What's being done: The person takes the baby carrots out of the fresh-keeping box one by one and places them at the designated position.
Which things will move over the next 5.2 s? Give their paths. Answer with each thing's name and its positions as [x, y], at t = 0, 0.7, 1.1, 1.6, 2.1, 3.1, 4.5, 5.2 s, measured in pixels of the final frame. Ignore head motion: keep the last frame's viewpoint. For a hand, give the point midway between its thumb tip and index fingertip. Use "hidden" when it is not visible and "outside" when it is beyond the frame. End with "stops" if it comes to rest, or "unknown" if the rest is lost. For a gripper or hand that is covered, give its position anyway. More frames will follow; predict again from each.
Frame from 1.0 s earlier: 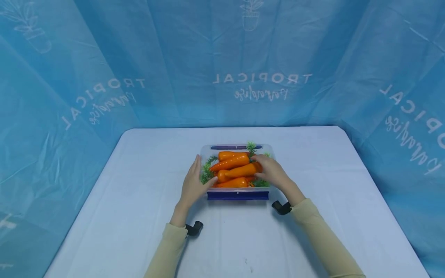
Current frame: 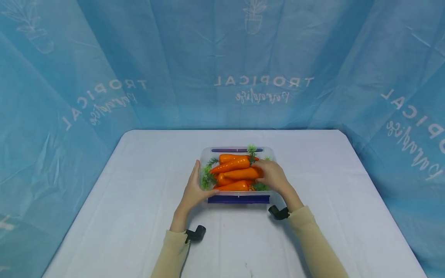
orange carrot with green top: [243, 175] [242, 173] [242, 169] [241, 170] [247, 163] [276, 151] [292, 164] [288, 171]
right hand: [248, 172] [247, 171] [246, 169] [246, 171] [253, 167] [280, 157] [294, 171] [289, 176]

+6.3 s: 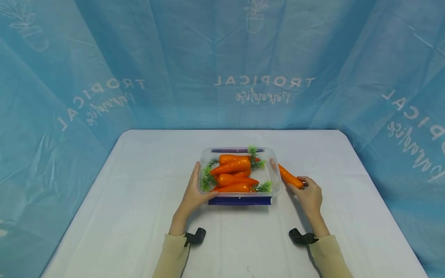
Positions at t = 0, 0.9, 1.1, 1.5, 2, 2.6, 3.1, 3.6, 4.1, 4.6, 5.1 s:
right hand: [288, 181] [290, 177] [290, 176] [288, 173] [278, 167] [256, 161] [242, 157] [237, 159] [236, 162] stops

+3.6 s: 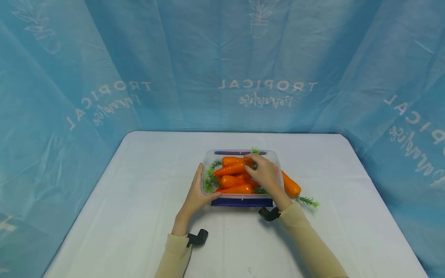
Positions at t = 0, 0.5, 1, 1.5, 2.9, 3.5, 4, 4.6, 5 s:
orange carrot with green top: [234, 168] [235, 168] [236, 167] [236, 168] [233, 166] [234, 164] [233, 163] [239, 160] [244, 160]
right hand: [239, 161] [239, 163] [241, 164] [241, 165] [237, 165] [238, 163] [237, 163] [243, 161] [249, 162]

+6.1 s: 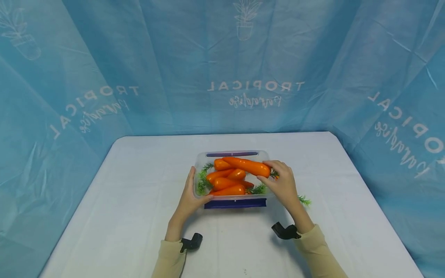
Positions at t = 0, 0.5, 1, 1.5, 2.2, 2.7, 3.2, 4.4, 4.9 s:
orange carrot with green top: [249, 166] [264, 162] [277, 156] [286, 155] [291, 161] [287, 167] [287, 169] [286, 173] [286, 173]
right hand: [254, 169] [269, 166] [282, 162] [291, 161] [294, 166] [290, 170] [289, 172] [288, 176] [287, 177]

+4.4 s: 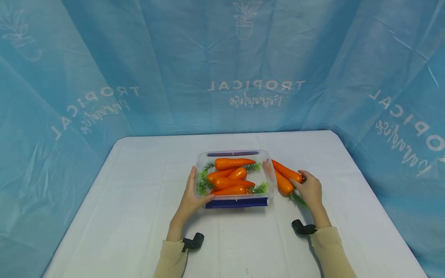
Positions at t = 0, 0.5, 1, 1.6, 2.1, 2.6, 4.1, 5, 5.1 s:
right hand: [289, 175] [288, 177] [288, 175] [288, 168] [266, 167] [252, 171] [233, 186] stops

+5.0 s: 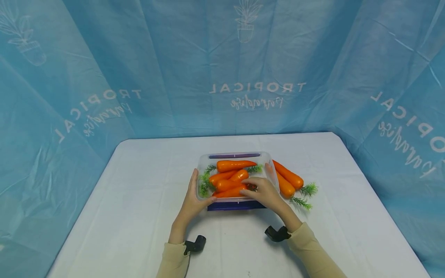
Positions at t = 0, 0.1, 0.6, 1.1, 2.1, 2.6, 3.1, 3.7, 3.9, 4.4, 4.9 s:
orange carrot with green top: [231, 192] [231, 192] [228, 191] [235, 180] [279, 155] [291, 156] [293, 161] [295, 166] [296, 167] [294, 170] [293, 171]
right hand: [235, 187] [236, 187] [238, 184] [247, 178] [290, 160] [301, 161] [303, 165] [302, 169] [303, 170] [302, 172] [300, 174]

